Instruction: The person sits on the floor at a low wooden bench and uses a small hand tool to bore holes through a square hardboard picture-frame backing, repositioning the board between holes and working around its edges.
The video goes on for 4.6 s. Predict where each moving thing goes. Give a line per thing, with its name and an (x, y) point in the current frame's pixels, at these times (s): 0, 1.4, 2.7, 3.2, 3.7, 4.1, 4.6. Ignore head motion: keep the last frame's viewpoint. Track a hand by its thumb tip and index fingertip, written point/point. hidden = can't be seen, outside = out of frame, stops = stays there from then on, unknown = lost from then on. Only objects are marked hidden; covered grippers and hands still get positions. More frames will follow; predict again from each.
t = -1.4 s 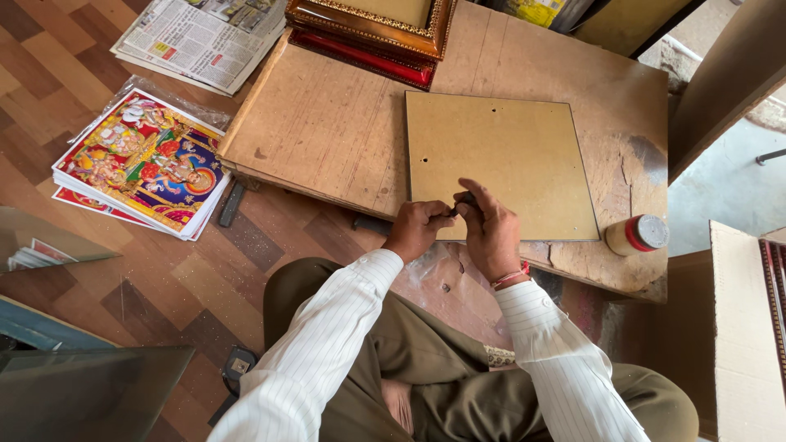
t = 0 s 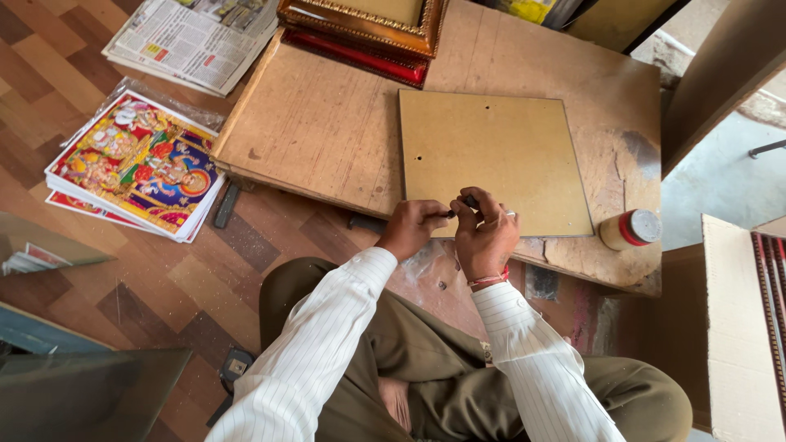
small dark-handled screwdriver-like tool: (465, 204) (471, 302) (448, 292) (475, 266) (507, 236) stops
left hand: (451, 219)/(450, 213) (456, 232)/(460, 237) (392, 199)/(394, 206) (394, 199)/(394, 207) (466, 223)/(466, 220) stops
right hand: (460, 203)/(466, 196) (467, 303)/(467, 300) (417, 267)/(422, 262) (420, 262)/(419, 258) (493, 229)/(492, 224) (485, 232)/(486, 225) (483, 230)/(485, 224)

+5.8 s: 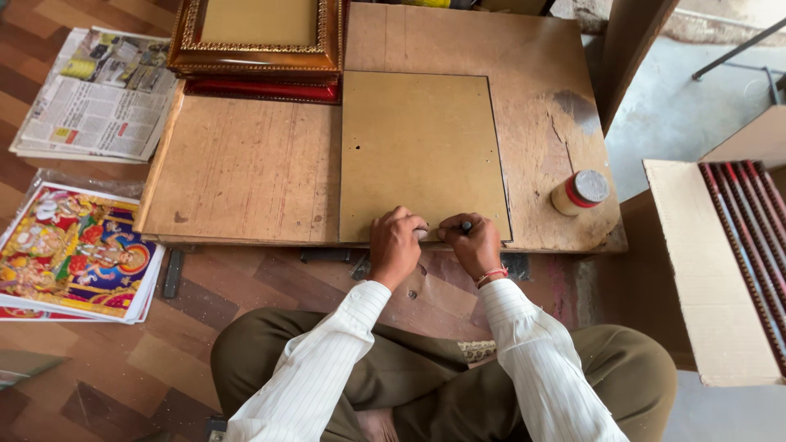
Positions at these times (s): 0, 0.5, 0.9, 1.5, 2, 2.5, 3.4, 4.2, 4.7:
small dark-handled screwdriver-like tool: (465, 227) (462, 228) (462, 228) (461, 227) (487, 225) (475, 218) (441, 220) (440, 216) (445, 214)
right hand: (444, 232)/(444, 226) (440, 232)/(442, 227) (440, 230)/(442, 227) (441, 229)/(442, 227) (472, 213)/(473, 201) (471, 205)/(476, 187) (445, 220)/(439, 189) (437, 215)/(437, 194) (446, 213)/(446, 183)

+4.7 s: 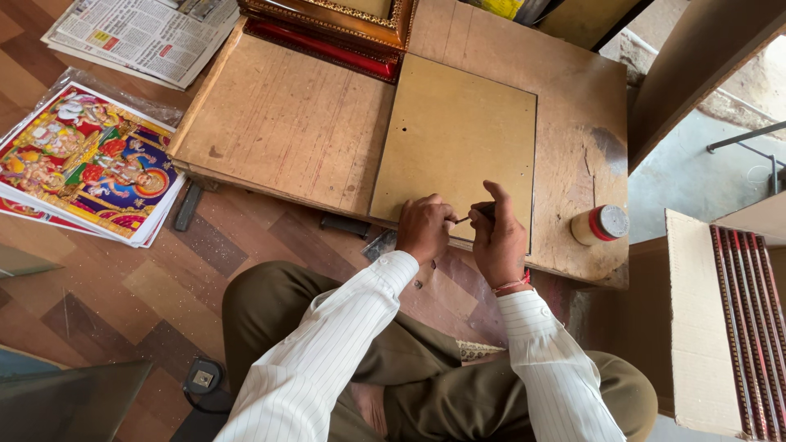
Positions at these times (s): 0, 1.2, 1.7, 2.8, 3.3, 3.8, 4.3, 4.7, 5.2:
small dark-handled screwdriver-like tool: (479, 212) (485, 209) stops
left hand: (449, 220)/(454, 222) (459, 221)/(463, 215) (467, 220)/(465, 216) stops
right hand: (480, 212)/(489, 183) (472, 208)/(488, 194) (471, 201)/(487, 204) (470, 198)/(483, 198) (477, 200)/(487, 196) (477, 204)/(483, 195) (480, 201)/(482, 187) (472, 192)/(487, 191) (480, 198)/(485, 194)

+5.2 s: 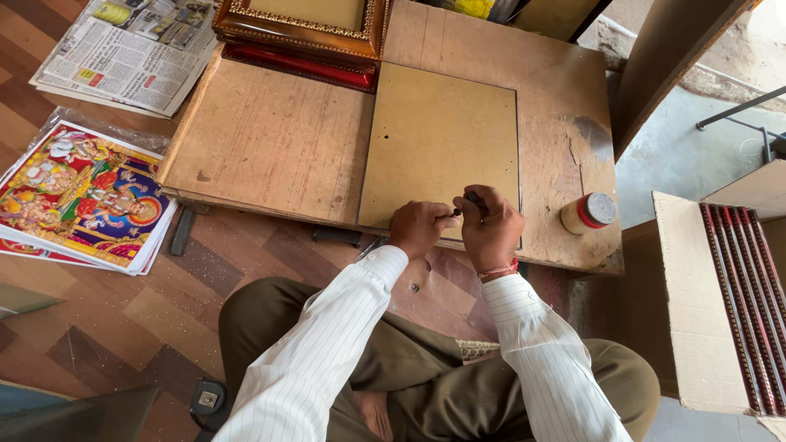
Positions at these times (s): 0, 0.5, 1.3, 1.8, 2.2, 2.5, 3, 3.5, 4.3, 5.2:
tan hardboard frame backing: (442, 151) (442, 151) (442, 151) (446, 154) (467, 164) (407, 206) (386, 161) stops
small dark-handled screwdriver-like tool: (470, 201) (466, 202) (474, 199) (474, 254) (511, 258) (513, 252) (503, 218) (426, 286) (398, 263) (481, 230)
left hand: (458, 220)/(452, 218) (458, 220)/(452, 218) (456, 221)/(454, 215) (385, 146)/(370, 150) (417, 158)/(416, 159) (377, 252)/(374, 248) (398, 221)/(401, 235) (378, 241)/(371, 244) (389, 245)/(389, 250) (448, 224)/(449, 224)
right hand: (465, 197)/(468, 192) (466, 202)/(464, 190) (470, 200)/(479, 198) (458, 235)/(457, 247) (496, 240)/(499, 246) (497, 247)/(495, 243) (486, 213)/(490, 205) (422, 288)/(419, 284) (396, 269)/(397, 262) (467, 229)/(468, 222)

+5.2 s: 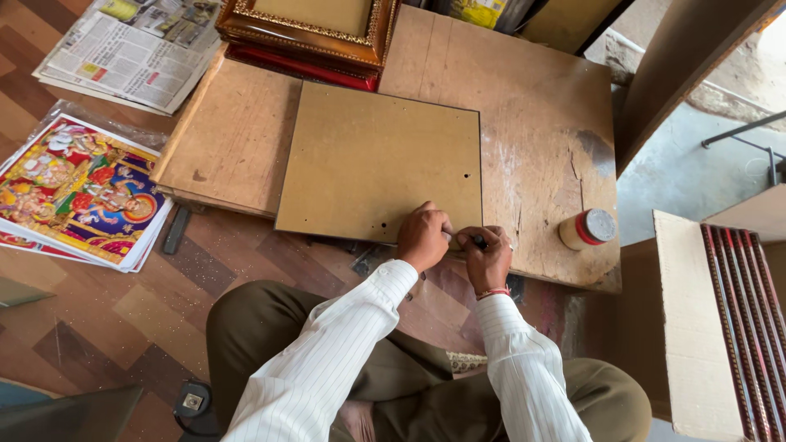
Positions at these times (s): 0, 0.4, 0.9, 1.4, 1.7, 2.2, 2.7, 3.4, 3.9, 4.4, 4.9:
small dark-handled screwdriver-like tool: (478, 242) (476, 242) (478, 242) (510, 256) (501, 259) (520, 225) (493, 221) (484, 210) (486, 217) stops
left hand: (444, 234)/(445, 234) (445, 234)/(445, 233) (448, 231)/(448, 230) (457, 234)/(452, 233) (453, 233)/(451, 234) (452, 231)/(449, 231) (463, 231)/(468, 222) (473, 231)/(472, 223) (471, 234)/(471, 226) stops
right hand: (464, 240)/(464, 233) (466, 243)/(464, 236) (463, 241)/(465, 232) (488, 244)/(488, 239) (480, 248)/(483, 241) (513, 222)/(537, 194) (484, 223)/(498, 187) (477, 214)/(485, 185) (483, 217)/(489, 193) (474, 218)/(488, 206) (477, 222)/(486, 192)

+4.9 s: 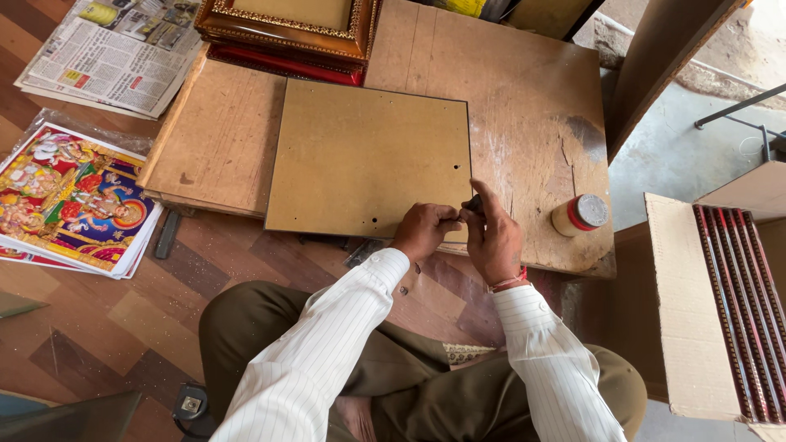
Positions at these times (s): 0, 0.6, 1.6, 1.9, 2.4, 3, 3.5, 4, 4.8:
right hand: (467, 212)/(474, 181) (469, 207)/(483, 200) (473, 206)/(473, 192) (465, 206)/(464, 190) (456, 207)/(473, 211) (459, 204)/(469, 193) (473, 207)/(472, 184) (459, 207)/(471, 198) (469, 207)/(463, 179)

